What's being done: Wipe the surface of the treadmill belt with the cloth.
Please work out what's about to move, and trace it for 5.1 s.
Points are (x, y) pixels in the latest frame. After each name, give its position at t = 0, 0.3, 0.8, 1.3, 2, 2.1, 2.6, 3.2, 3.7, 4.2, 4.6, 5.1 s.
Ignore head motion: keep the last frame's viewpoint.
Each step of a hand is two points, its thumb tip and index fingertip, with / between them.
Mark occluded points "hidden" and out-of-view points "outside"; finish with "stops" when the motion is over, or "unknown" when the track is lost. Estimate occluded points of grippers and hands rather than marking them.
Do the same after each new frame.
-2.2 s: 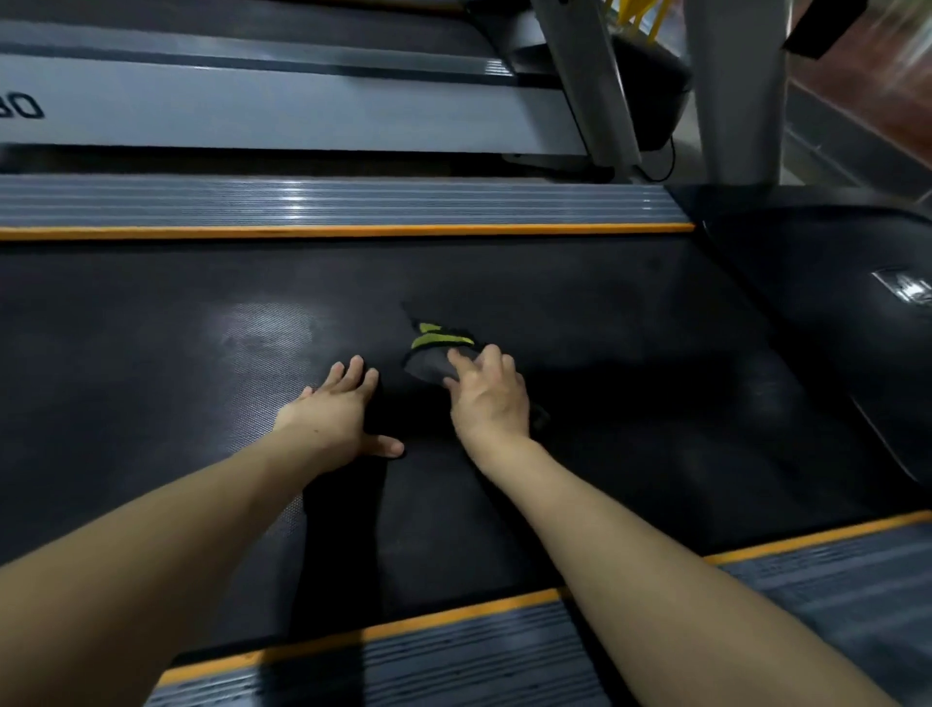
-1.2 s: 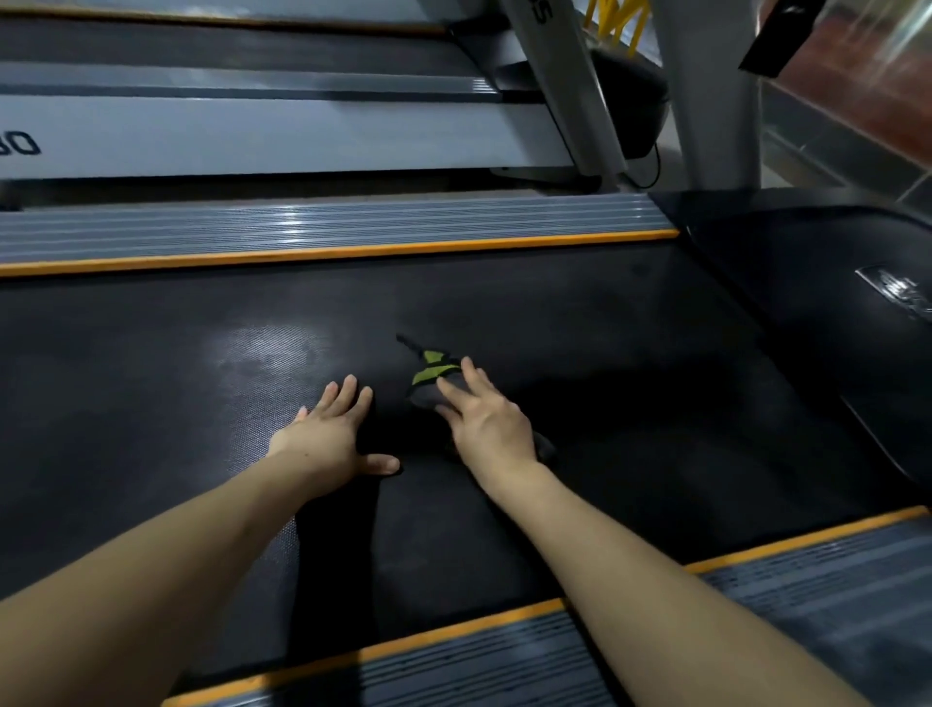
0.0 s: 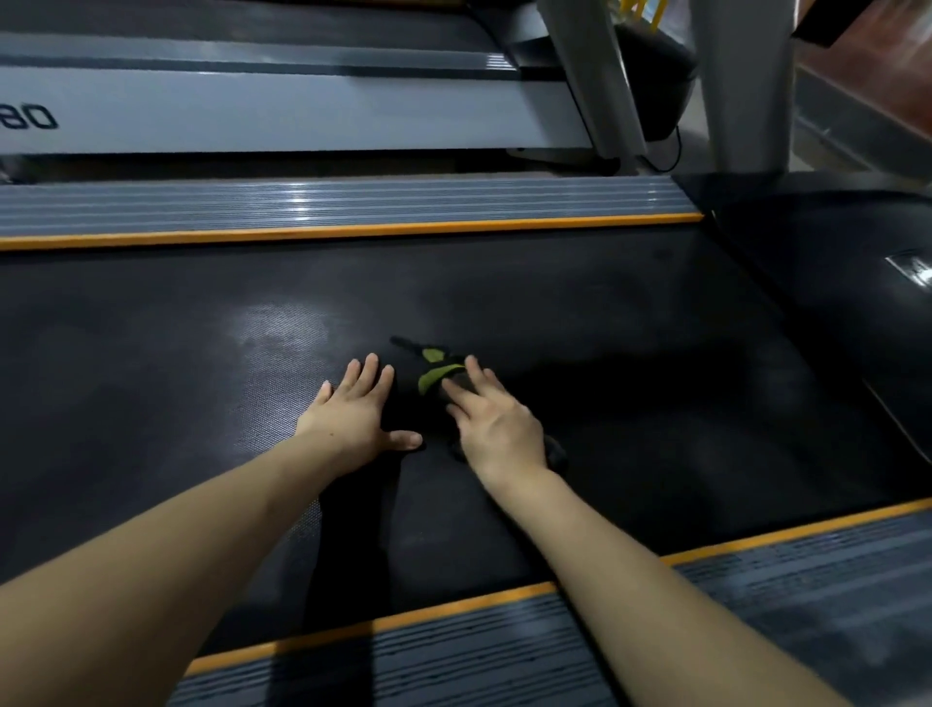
gray and green cloth: (446, 388) (604, 376) (606, 393) (528, 415) (610, 418) (581, 422) (606, 435) (599, 442) (517, 470) (343, 532) (337, 534) (330, 527)
left hand: (420, 436)/(386, 359) (420, 433)/(387, 363) (394, 450)/(393, 415) (388, 467)/(389, 429) (378, 495)/(380, 454) (378, 496)/(380, 456) (373, 507)/(375, 463) (351, 525)/(356, 480) (346, 530)/(353, 487) (275, 547)/(282, 510) (275, 545)/(278, 517) (269, 540)/(276, 501)
right hand: (451, 406)/(445, 379) (609, 392)/(615, 362) (612, 408)/(618, 378) (548, 435)/(544, 402) (622, 435)/(624, 401) (583, 446)/(593, 410) (620, 456)/(620, 421) (611, 460)/(614, 425) (534, 484)/(527, 440) (373, 536)/(361, 488) (367, 536)/(355, 486) (362, 529)/(353, 480)

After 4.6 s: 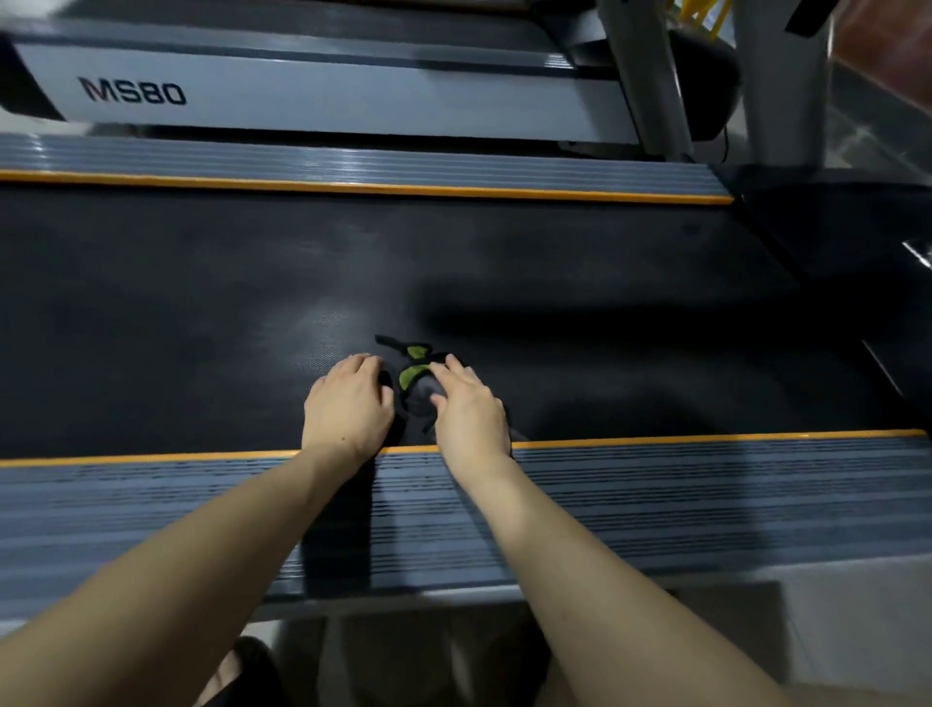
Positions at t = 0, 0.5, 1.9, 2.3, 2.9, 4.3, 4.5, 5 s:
gray and green cloth: (419, 391) (414, 387) (427, 271) (454, 215) (415, 213) (347, 206) (349, 214) (321, 217)
left hand: (379, 387)/(379, 375) (374, 387)/(375, 367) (346, 279)/(354, 266) (338, 243)/(346, 233) (297, 239)/(299, 226) (280, 245)/(285, 243) stops
right hand: (441, 394)/(434, 360) (437, 391)/(433, 357) (438, 274)/(442, 257) (459, 214)/(468, 200) (420, 212)/(420, 201) (352, 206)/(357, 205) (359, 213)/(355, 203) (329, 218)/(327, 206)

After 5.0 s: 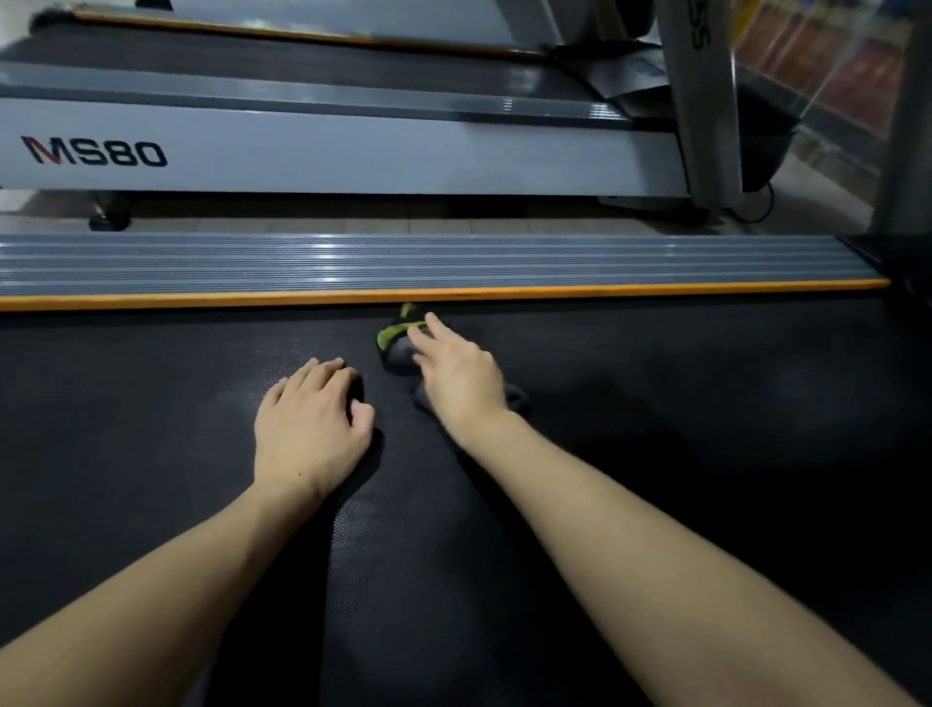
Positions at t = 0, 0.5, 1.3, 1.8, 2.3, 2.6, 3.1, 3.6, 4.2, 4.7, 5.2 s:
gray and green cloth: (406, 351) (408, 362) (488, 371) (444, 393) (432, 399) (422, 336) (387, 332) (384, 344) (397, 389) (572, 412) (539, 417)
left hand: (352, 406)/(353, 390) (353, 405)/(353, 390) (351, 408)/(353, 388) (352, 408)/(352, 388) (351, 405)/(350, 388) (348, 402)/(348, 385) (345, 400)/(346, 385) (345, 398)/(343, 382) (324, 452)/(333, 422) (356, 517)/(351, 484) (349, 522)/(341, 480)
right hand: (420, 355)/(411, 333) (428, 373)/(419, 350) (507, 386)/(500, 356) (464, 409)/(455, 376) (445, 414)/(438, 386) (431, 337)/(425, 322) (394, 325)/(391, 315) (392, 344)/(388, 332) (397, 390)/(411, 373) (570, 410)/(592, 422) (550, 431)/(557, 420)

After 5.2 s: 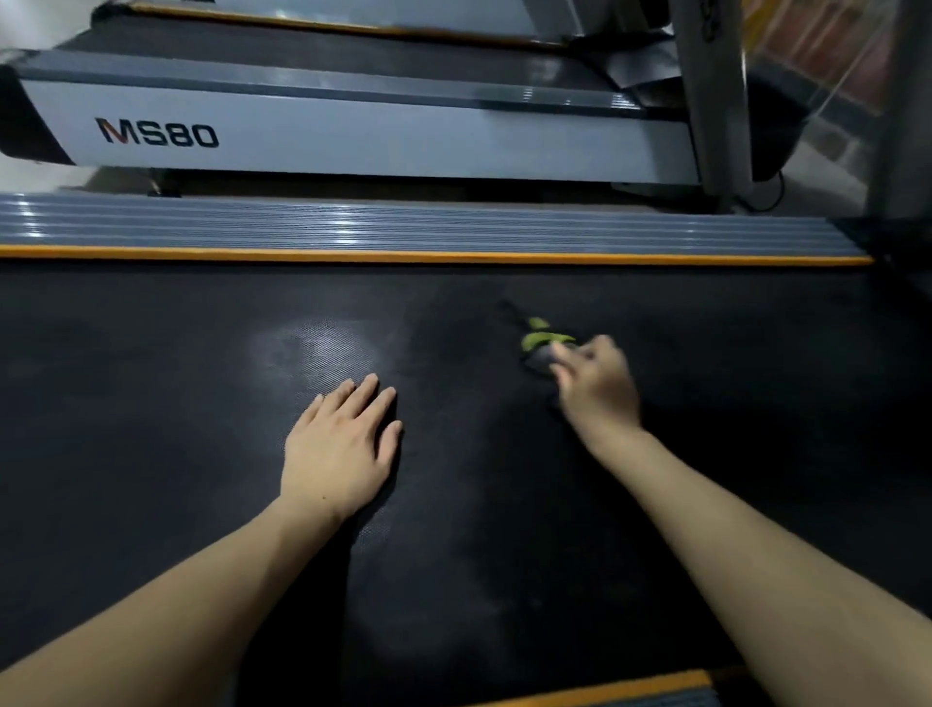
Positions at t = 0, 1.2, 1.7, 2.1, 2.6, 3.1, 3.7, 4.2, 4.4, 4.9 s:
gray and green cloth: (546, 354) (575, 368) (493, 368) (423, 379) (489, 380) (580, 405) (604, 412) (629, 432) (476, 453) (483, 484)
left hand: (392, 423)/(384, 396) (381, 423)/(373, 403) (381, 422)/(373, 407) (383, 422)/(375, 406) (377, 449)/(375, 407) (376, 535)/(382, 481) (384, 554)/(386, 499) (396, 585)/(389, 485) (397, 583)/(390, 482) (393, 578)/(388, 481)
right hand: (555, 364)/(561, 358) (581, 385)/(582, 376) (511, 383)/(510, 370) (433, 396)/(438, 381) (490, 403)/(499, 392) (583, 425)/(591, 410) (601, 431)/(606, 419) (640, 449)/(638, 433) (489, 475)/(486, 453) (504, 499)/(492, 470)

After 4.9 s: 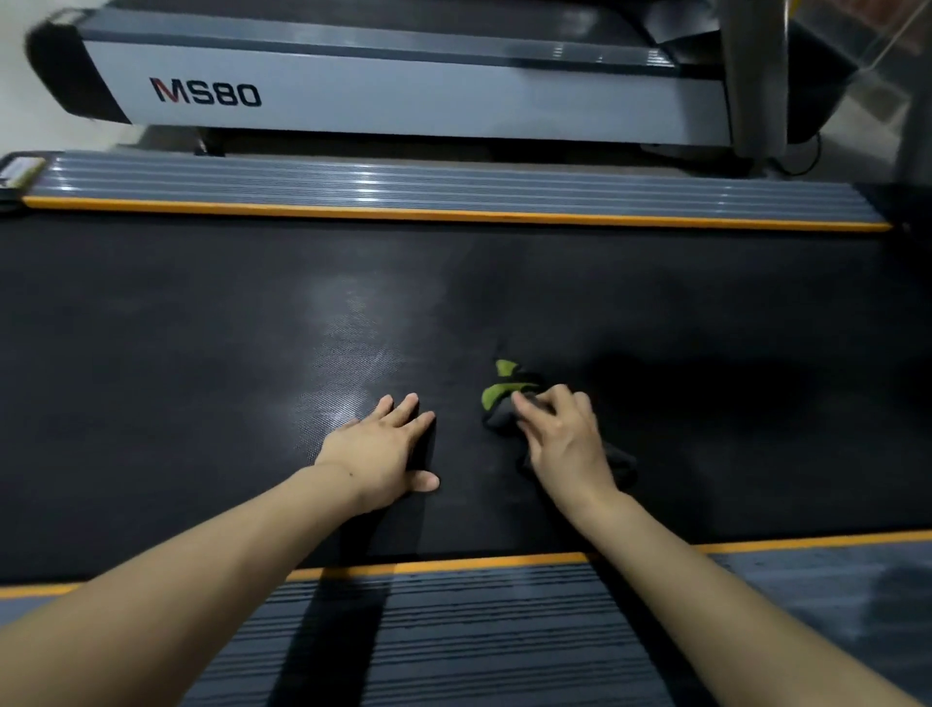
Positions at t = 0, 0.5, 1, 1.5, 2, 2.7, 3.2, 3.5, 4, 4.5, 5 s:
gray and green cloth: (510, 408) (455, 297) (443, 267) (431, 336) (433, 269) (458, 422) (437, 465) (566, 442) (604, 438) (566, 448) (462, 467)
left hand: (438, 473)/(432, 402) (420, 462)/(400, 382) (418, 458)/(399, 381) (420, 456)/(399, 380) (418, 458)/(399, 383) (388, 455)/(388, 432) (377, 492)/(383, 458) (375, 489)/(381, 461) (379, 490)/(385, 462) (379, 494)/(386, 465) (376, 494)/(379, 461)
right hand: (527, 420)/(517, 397) (464, 304)/(461, 298) (449, 270)/(449, 261) (449, 335)/(439, 320) (439, 271)/(440, 262) (474, 430)/(464, 410) (449, 482)/(439, 458) (576, 453)/(579, 433) (610, 452)/(619, 435) (579, 468)/(584, 452) (473, 478)/(470, 463)

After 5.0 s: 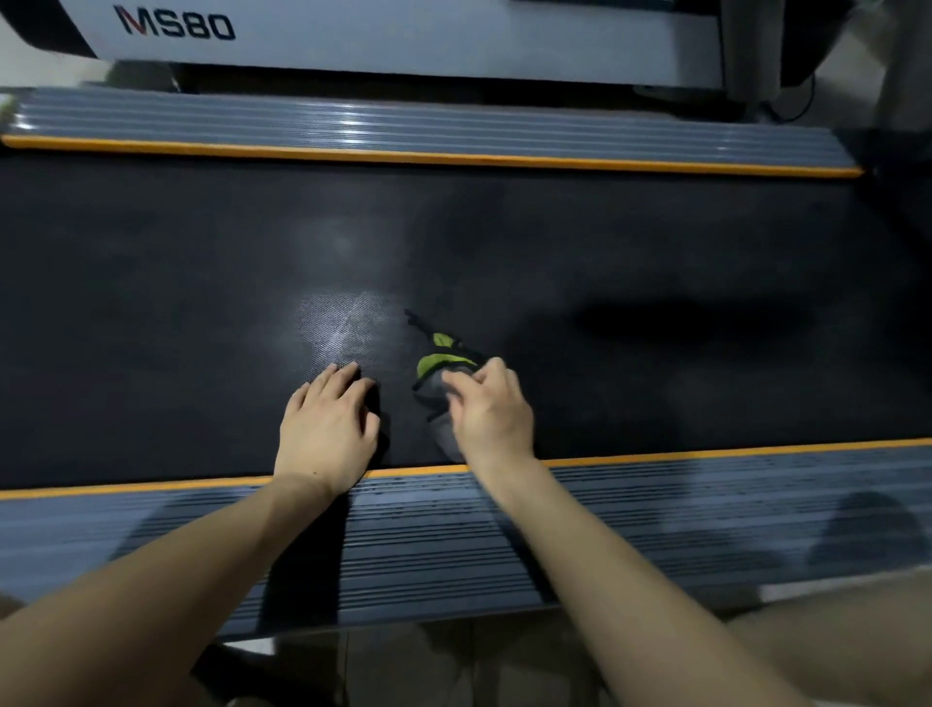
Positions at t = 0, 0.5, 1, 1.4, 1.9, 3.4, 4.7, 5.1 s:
gray and green cloth: (441, 389) (423, 386) (412, 388) (416, 391) (408, 393) (336, 289) (424, 183) (261, 179)
left hand: (365, 414)/(367, 387) (364, 413)/(360, 380) (362, 414)/(364, 383) (337, 432)/(338, 408) (318, 428)/(318, 400) (271, 324)/(278, 302) (232, 234)/(237, 230) (206, 232)/(210, 228)
right hand: (451, 399)/(448, 385) (431, 397)/(431, 381) (419, 402)/(438, 368) (419, 402)/(438, 370) (419, 393)/(432, 363) (349, 298)/(355, 278) (430, 189)/(433, 179) (271, 189)/(272, 184)

